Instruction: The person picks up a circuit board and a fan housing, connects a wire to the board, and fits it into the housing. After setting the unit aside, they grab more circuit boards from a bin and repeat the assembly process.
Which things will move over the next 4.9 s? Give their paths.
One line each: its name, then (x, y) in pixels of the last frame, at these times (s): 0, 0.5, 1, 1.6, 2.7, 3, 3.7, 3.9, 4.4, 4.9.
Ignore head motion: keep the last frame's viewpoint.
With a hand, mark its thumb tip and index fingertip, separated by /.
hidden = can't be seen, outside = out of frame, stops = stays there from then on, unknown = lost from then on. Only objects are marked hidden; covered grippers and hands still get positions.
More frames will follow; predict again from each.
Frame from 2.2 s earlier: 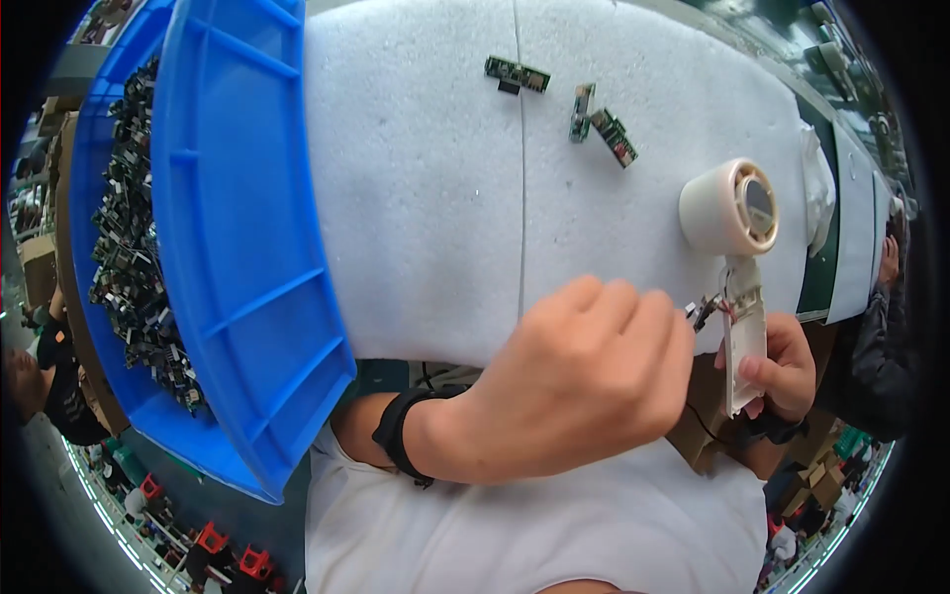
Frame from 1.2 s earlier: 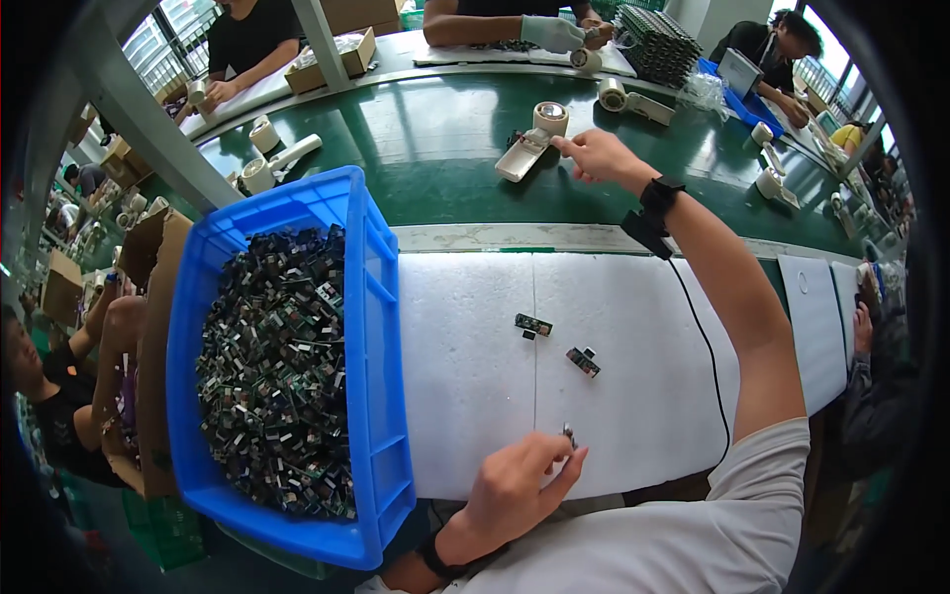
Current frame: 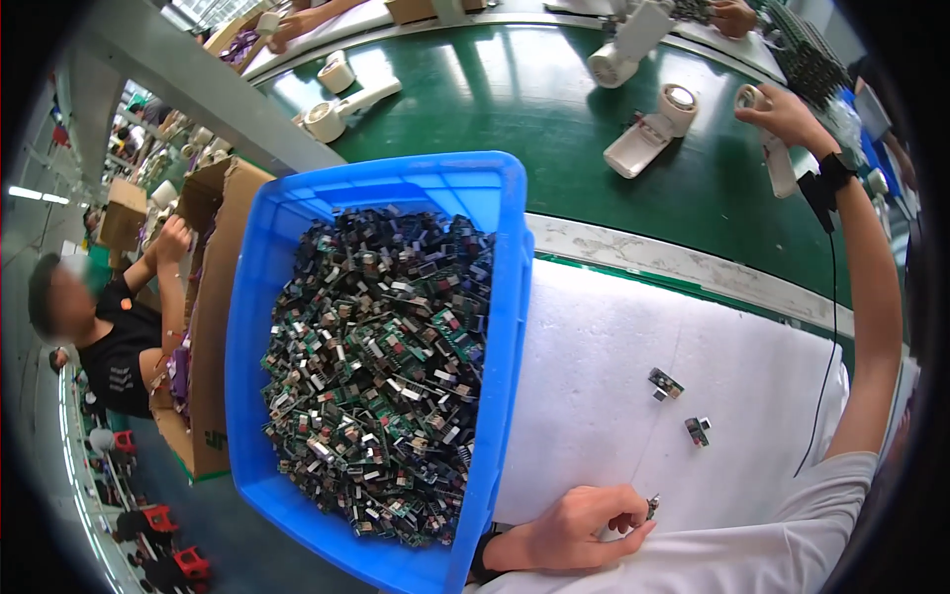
cream handheld fan housing: (769, 134) (751, 489) (742, 527) (747, 501) (733, 520) (732, 522) (724, 518) (724, 518) (720, 518) (712, 515)
small green circuit board: (652, 508) (633, 530) (645, 540) (672, 558) (676, 512) (674, 516) (673, 522) (676, 522) (669, 524) (670, 532)
left hand: (648, 525)/(638, 521) (628, 531)/(642, 520) (628, 538)/(653, 534) (643, 553)/(673, 550) (658, 513)/(688, 500) (654, 521)/(685, 506) (649, 520)/(683, 511) (653, 524)/(685, 512) (647, 527)/(682, 514) (642, 534)/(681, 520)
right hand: (741, 113)/(755, 100) (747, 463)/(772, 398) (723, 512)/(755, 493) (700, 500)/(710, 491) (687, 516)/(694, 513) (687, 522)/(697, 520) (681, 527)/(693, 525) (682, 528)/(694, 525) (677, 534)/(690, 526) (670, 538)/(687, 529)

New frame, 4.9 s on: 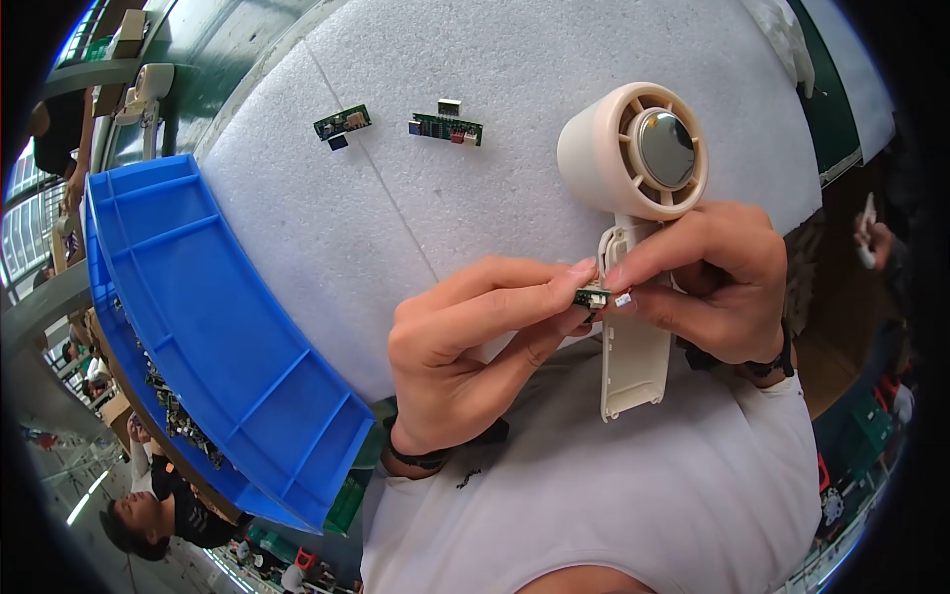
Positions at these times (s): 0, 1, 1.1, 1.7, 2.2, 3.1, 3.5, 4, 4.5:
cream handheld fan housing: (634, 230) (631, 236) (632, 236) (629, 235) (628, 234) (632, 233) (632, 246) (695, 278) outside
small green circuit board: (592, 298) (578, 281) (579, 279) (575, 281) (576, 275) (587, 280) (583, 263) (586, 256) outside
small green circuit board: (445, 128) (445, 128) (445, 128) (445, 128) (445, 128) (445, 128) (445, 128) (445, 128) (469, 205)
left hand: (561, 323)/(586, 271) (551, 308)/(570, 257) (551, 307)/(570, 256) (549, 311)/(569, 265) (550, 306)/(566, 254) (551, 292)/(572, 257) (554, 284)/(570, 258) (543, 259)/(541, 200) (495, 231)/(499, 185)
right hand: (617, 305)/(621, 279) (629, 285)/(634, 263) (628, 286)/(633, 266) (590, 298)/(610, 278) (602, 299)/(614, 282) (624, 272)/(623, 262) (597, 279)/(605, 265) (631, 245)/(634, 171) outside

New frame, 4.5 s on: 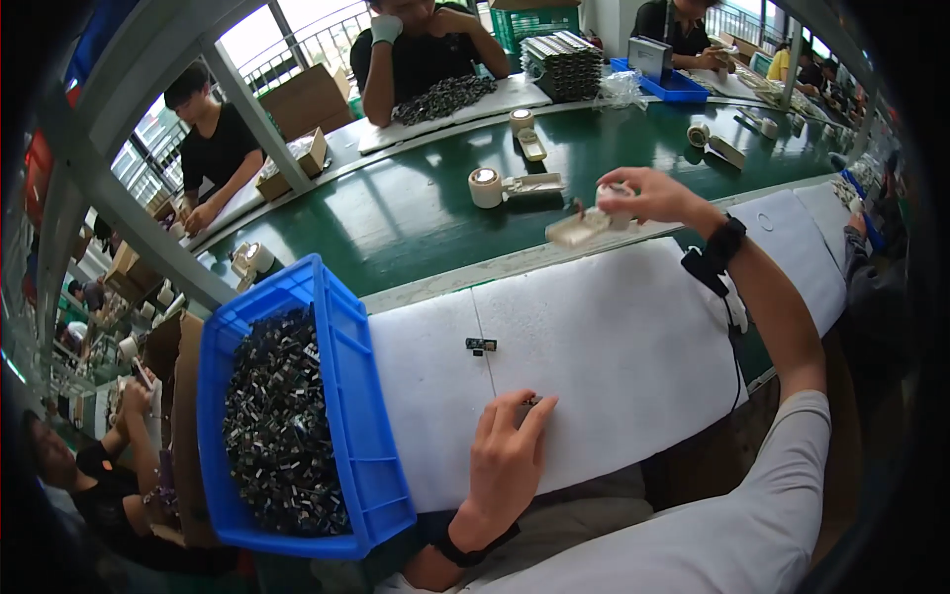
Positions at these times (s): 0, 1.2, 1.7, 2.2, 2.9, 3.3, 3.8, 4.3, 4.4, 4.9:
cream handheld fan housing: (595, 217) (566, 192) (566, 192) (566, 192) hidden hidden hidden hidden hidden hidden
cream handheld fan housing: (509, 187) (509, 187) (504, 192) (606, 240) (628, 381) (623, 386) (620, 393) (611, 397) (607, 400) (607, 405)
small green circuit board: (531, 401) hidden hidden (550, 402) hidden hidden hidden (553, 413) (548, 415) (560, 441)
left hand: (538, 421)/(549, 394) (552, 417)/(558, 399) (554, 418)/(559, 400) (549, 421)/(552, 397) (560, 446)/(571, 424) (580, 484)/(602, 464) (582, 491)/(604, 471) (560, 434)/(550, 399) (559, 435)/(549, 402) (564, 460)/(564, 428)
right hand: (605, 206)/(608, 193) (554, 230)/(562, 216) (535, 224)/(541, 213) (613, 295)/(624, 279) (622, 424)/(608, 397) (613, 423)/(595, 404) (586, 420)/(585, 401) (583, 428)/(582, 412) (583, 433)/(580, 418) (586, 429)/(584, 420)

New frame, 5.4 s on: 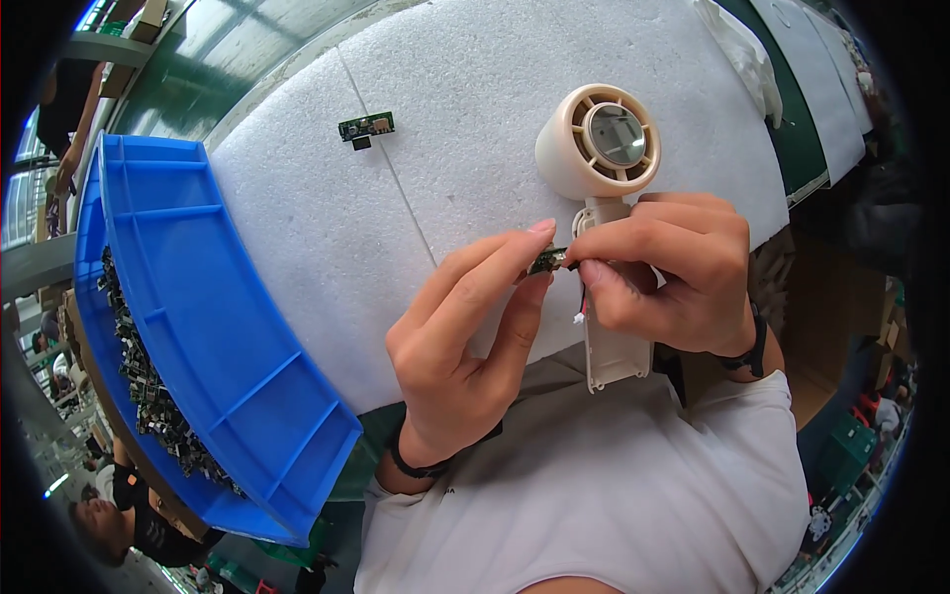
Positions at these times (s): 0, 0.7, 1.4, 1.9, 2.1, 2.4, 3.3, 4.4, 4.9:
cream handheld fan housing: (607, 217) (605, 221) (605, 238) (596, 226) (595, 232) (595, 232) (595, 232) (463, 61) (96, 118)
small green circuit board: (546, 261) (557, 271) (571, 298) (548, 277) (547, 272) (547, 269) (550, 274) (348, 73) (89, 154)
left hand: (520, 283)/(531, 227) (526, 293)/(541, 245) (543, 319)/(563, 273) (528, 300)/(538, 249) (523, 306)/(531, 253) (526, 301)/(533, 246) (519, 289)/(538, 257) (427, 196)/(387, 121) (412, 175)/(379, 117)
right hand: (591, 262)/(588, 259) (595, 275)/(582, 262) (592, 304)/(588, 281) (580, 282)/(581, 253) (582, 319)/(578, 297) (584, 306)/(572, 290) (572, 283)/(563, 270) (510, 26)/outside outside

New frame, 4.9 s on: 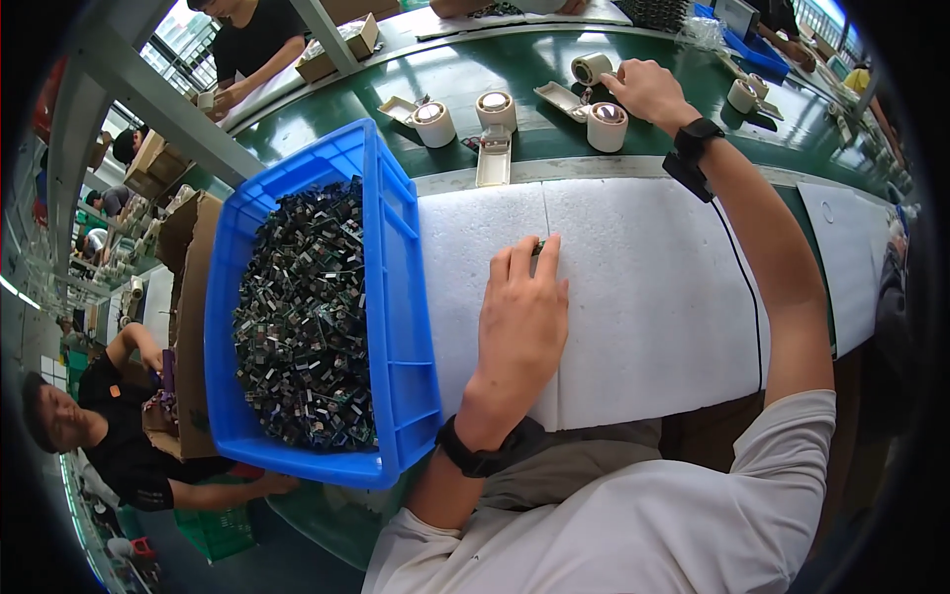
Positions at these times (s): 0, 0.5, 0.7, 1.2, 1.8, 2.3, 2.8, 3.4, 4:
cream handheld fan housing: (603, 74) (623, 90) (654, 109) (537, 169) (472, 96) (670, 337) (655, 341) stops
small green circuit board: (537, 248) (546, 253) (546, 251) (614, 336) (614, 343) (610, 354) hidden hidden hidden
left hand: (558, 284)/(554, 241) (539, 275)/(542, 250) (539, 271)/(542, 248) (596, 351)/(611, 329) (599, 360)/(614, 338) (597, 369)/(612, 344) (588, 426)/(622, 402) (592, 445)/(632, 429) (587, 440)/(629, 423)
right hand: (607, 91)/(624, 96) (663, 111)/(666, 118) (697, 130)/(699, 139) (586, 195)/(586, 209) (497, 115)/(496, 131) (674, 411)/(676, 405) (647, 392)/(633, 362) (638, 387)/(635, 364) (629, 373)/(638, 358)

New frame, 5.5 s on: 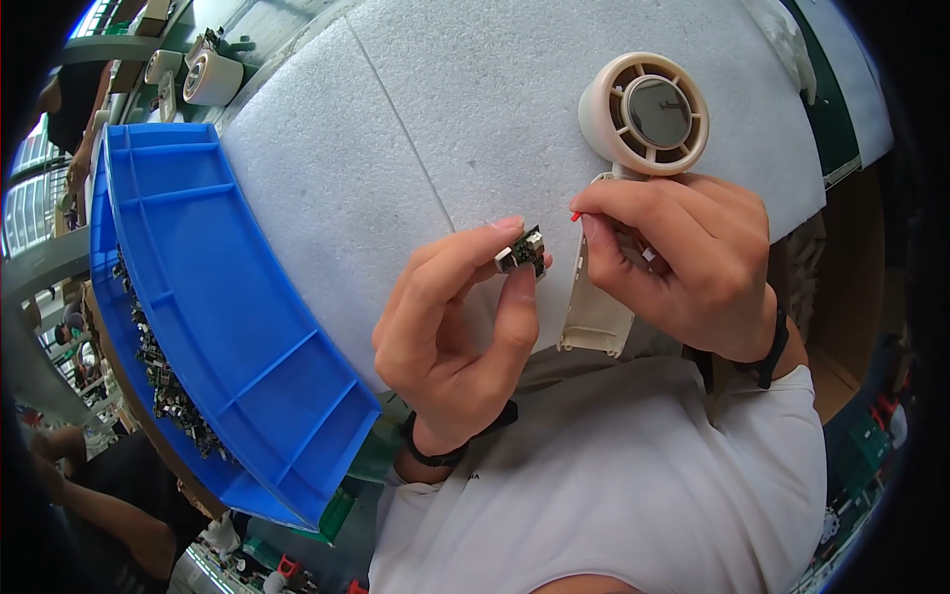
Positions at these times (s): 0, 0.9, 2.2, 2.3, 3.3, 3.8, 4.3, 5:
cream handheld fan housing: (625, 186) (631, 220) (613, 228) (613, 228) (613, 228) (613, 228) (613, 228) (559, 195)
small green circuit board: (521, 251) (575, 289) (568, 274) (568, 274) (565, 263) (578, 273) (577, 274) (488, 251)
left hand: (522, 283)/(505, 234) (551, 307)/(568, 258) (546, 296)/(556, 250) (546, 295)/(555, 249) (541, 285)/(549, 237) (541, 286)/(564, 246) (545, 289)/(555, 259) (504, 298)/(489, 273)
right hand: (600, 220)/(602, 208) (602, 292)/(610, 264) (623, 308)/(611, 286) (624, 309)/(611, 288) (608, 271)/(597, 243) (608, 271)/(599, 250) (581, 286)/(584, 259) (556, 138)/(477, 73)

